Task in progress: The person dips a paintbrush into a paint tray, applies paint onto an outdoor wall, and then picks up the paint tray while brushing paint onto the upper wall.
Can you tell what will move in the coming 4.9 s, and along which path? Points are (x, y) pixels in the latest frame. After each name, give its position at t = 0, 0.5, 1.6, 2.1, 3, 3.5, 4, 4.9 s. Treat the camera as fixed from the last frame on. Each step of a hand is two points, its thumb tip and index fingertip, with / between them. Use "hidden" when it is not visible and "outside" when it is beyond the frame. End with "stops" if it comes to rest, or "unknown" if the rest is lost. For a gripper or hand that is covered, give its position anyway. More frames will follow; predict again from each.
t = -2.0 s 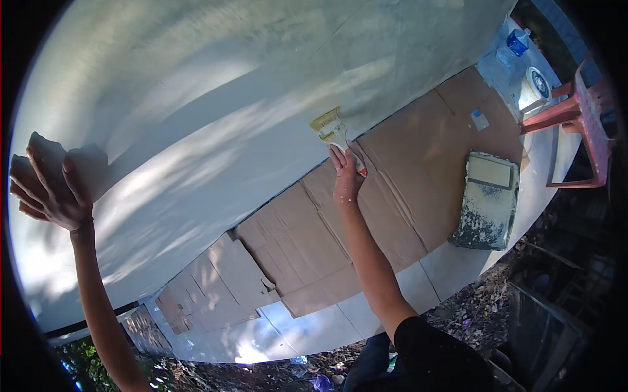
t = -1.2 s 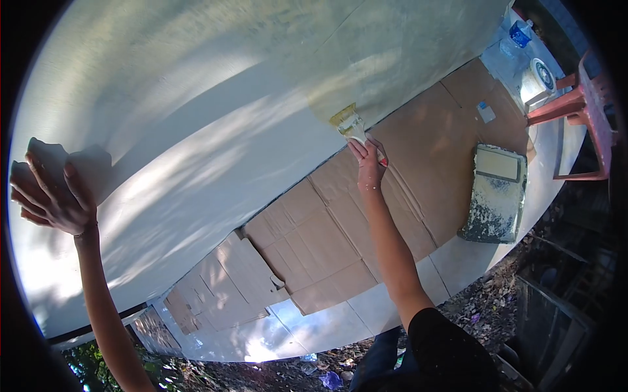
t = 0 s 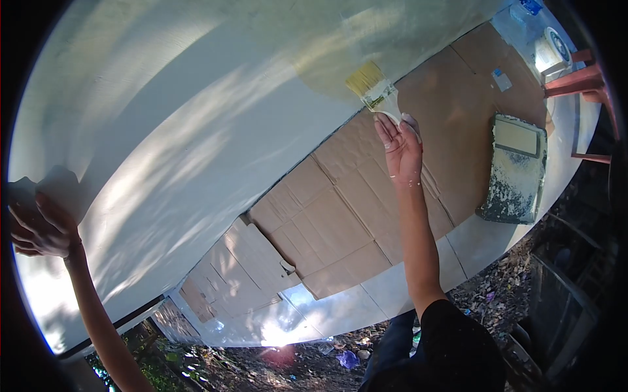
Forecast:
paintbrush with yellow bristles: (381, 98) (369, 93) (363, 74) (356, 119) (358, 114) (352, 128) (343, 125) (324, 123)
right hand: (402, 126)/(400, 118) (377, 100)/(378, 96) (386, 98)/(386, 91) (361, 122)/(362, 120) (366, 123)/(367, 119) (357, 132)/(358, 131) (350, 134)/(352, 130) (328, 126)/(330, 124)

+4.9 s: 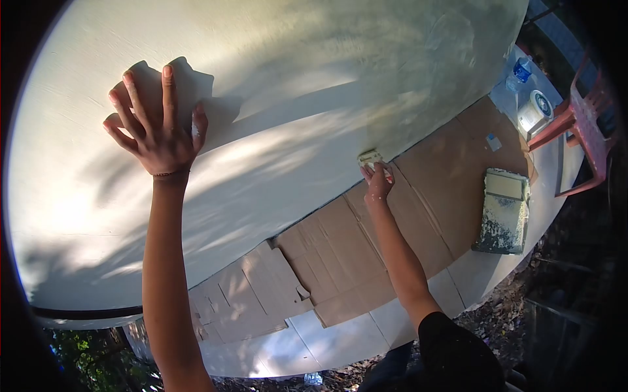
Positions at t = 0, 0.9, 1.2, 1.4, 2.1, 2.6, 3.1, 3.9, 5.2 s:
paintbrush with yellow bristles: (373, 161) (362, 73) (367, 103) (384, 157) (381, 165) outside (346, 19) outside hidden
left hand: (196, 101)/(167, 65) (194, 109)/(165, 68) (192, 109)/(163, 68) (193, 108)/(164, 68) (196, 112)/(168, 72) (193, 110)/(163, 70) (191, 109)/(158, 69) (165, 112)/(148, 111) (311, 187)/(275, 170)
right hand: (376, 163)/(376, 162) (373, 71)/(374, 71) (380, 116)/(381, 112) (391, 150)/(392, 150) (391, 153)/(391, 153) outside (346, 3)/(352, 6) unknown

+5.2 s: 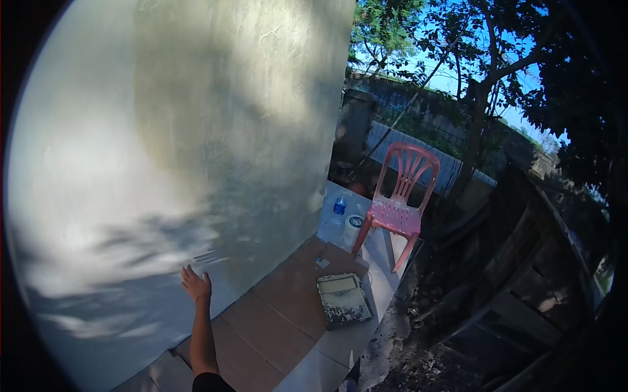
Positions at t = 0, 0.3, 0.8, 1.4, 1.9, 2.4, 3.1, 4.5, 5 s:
paintbrush with yellow bristles: hidden hidden (430, 339) (438, 326) (443, 316) (411, 256) (341, 248) (177, 260) (187, 321)
paint-stained paint tray: (342, 300) (342, 300) (342, 300) (346, 297) (353, 296) (348, 288) (234, 365) (224, 354) (228, 360)
left hand: (203, 275)/(188, 267) outside (323, 358)/(314, 360) (330, 307)/(328, 316) (337, 309)/(337, 316) (328, 319)/(334, 321) outside outside outside
right hand: (427, 371)/(421, 374) (459, 386)/(453, 389) (436, 335)/(430, 341) (453, 330)/(450, 336) (448, 311)/(445, 317) (419, 253)/(414, 253) (357, 233)/(345, 236) (184, 254)/(177, 250) (190, 313)/(184, 310)

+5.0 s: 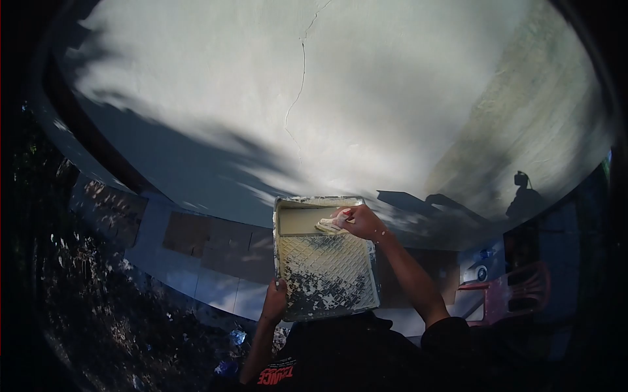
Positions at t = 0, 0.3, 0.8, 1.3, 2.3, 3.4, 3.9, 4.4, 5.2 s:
paintbrush with yellow bristles: (332, 223) (359, 209) (476, 117) (524, 70) (525, 15) hidden (459, 148) (486, 77) (498, 73)
paint-stained paint tray: (326, 259) (325, 261) (328, 259) (326, 255) (333, 254) (333, 257) (334, 258) (343, 260) (345, 259)
left hand: (281, 277)/(287, 281) (279, 275)/(287, 280) (278, 281)/(289, 279) (283, 287)/(291, 281) (312, 301)/(313, 297) (311, 306)/(315, 303) (312, 309)/(315, 306) (316, 307)/(320, 303) (316, 310)/(320, 307)
right hand: (338, 222)/(335, 217) (377, 202)/(372, 203) (496, 132)/(491, 121) (535, 102)/(529, 88) (537, 20)/(525, 10) (561, 39)/(556, 28) (466, 159)/(462, 158) (484, 109)/(487, 102) (497, 87)/(496, 81)

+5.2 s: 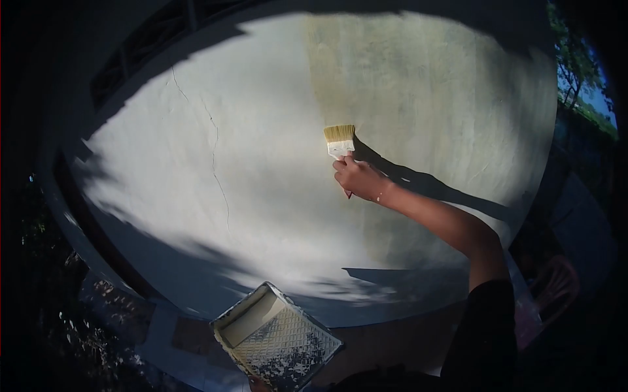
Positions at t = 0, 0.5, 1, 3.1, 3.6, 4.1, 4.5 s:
paintbrush with yellow bristles: (341, 149) (341, 34) (333, 24) hidden hidden outside (310, 14)
right hand: (345, 163)/(342, 159) (346, 33)/(338, 32) (350, 31)/(344, 30) unknown

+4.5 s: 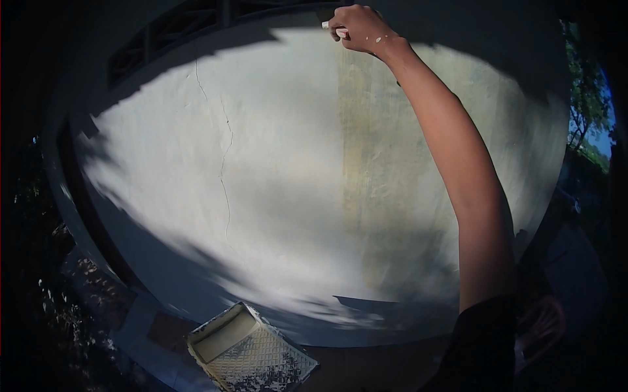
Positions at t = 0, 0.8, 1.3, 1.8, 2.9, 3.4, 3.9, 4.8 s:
paintbrush with yellow bristles: (332, 26) (344, 68) (316, 283) (238, 327) (209, 332) (217, 321) (214, 336) (224, 346)
paint-stained paint tray: (251, 354) (252, 354) (248, 359) (246, 362) (243, 365) (255, 363) (251, 359) (250, 363)
left hand: outside/(246, 390) outside/(237, 391) (222, 388)/(229, 384) (219, 384)/(229, 382) (223, 383)/(226, 380) (224, 383)/(234, 382) stops
right hand: (345, 34)/(340, 34) (357, 90)/(351, 91) (319, 284)/(316, 285) (242, 327)/(239, 323) (205, 331)/(207, 331) (214, 319)/(215, 314) (215, 337)/(215, 336) (231, 344)/(225, 343)

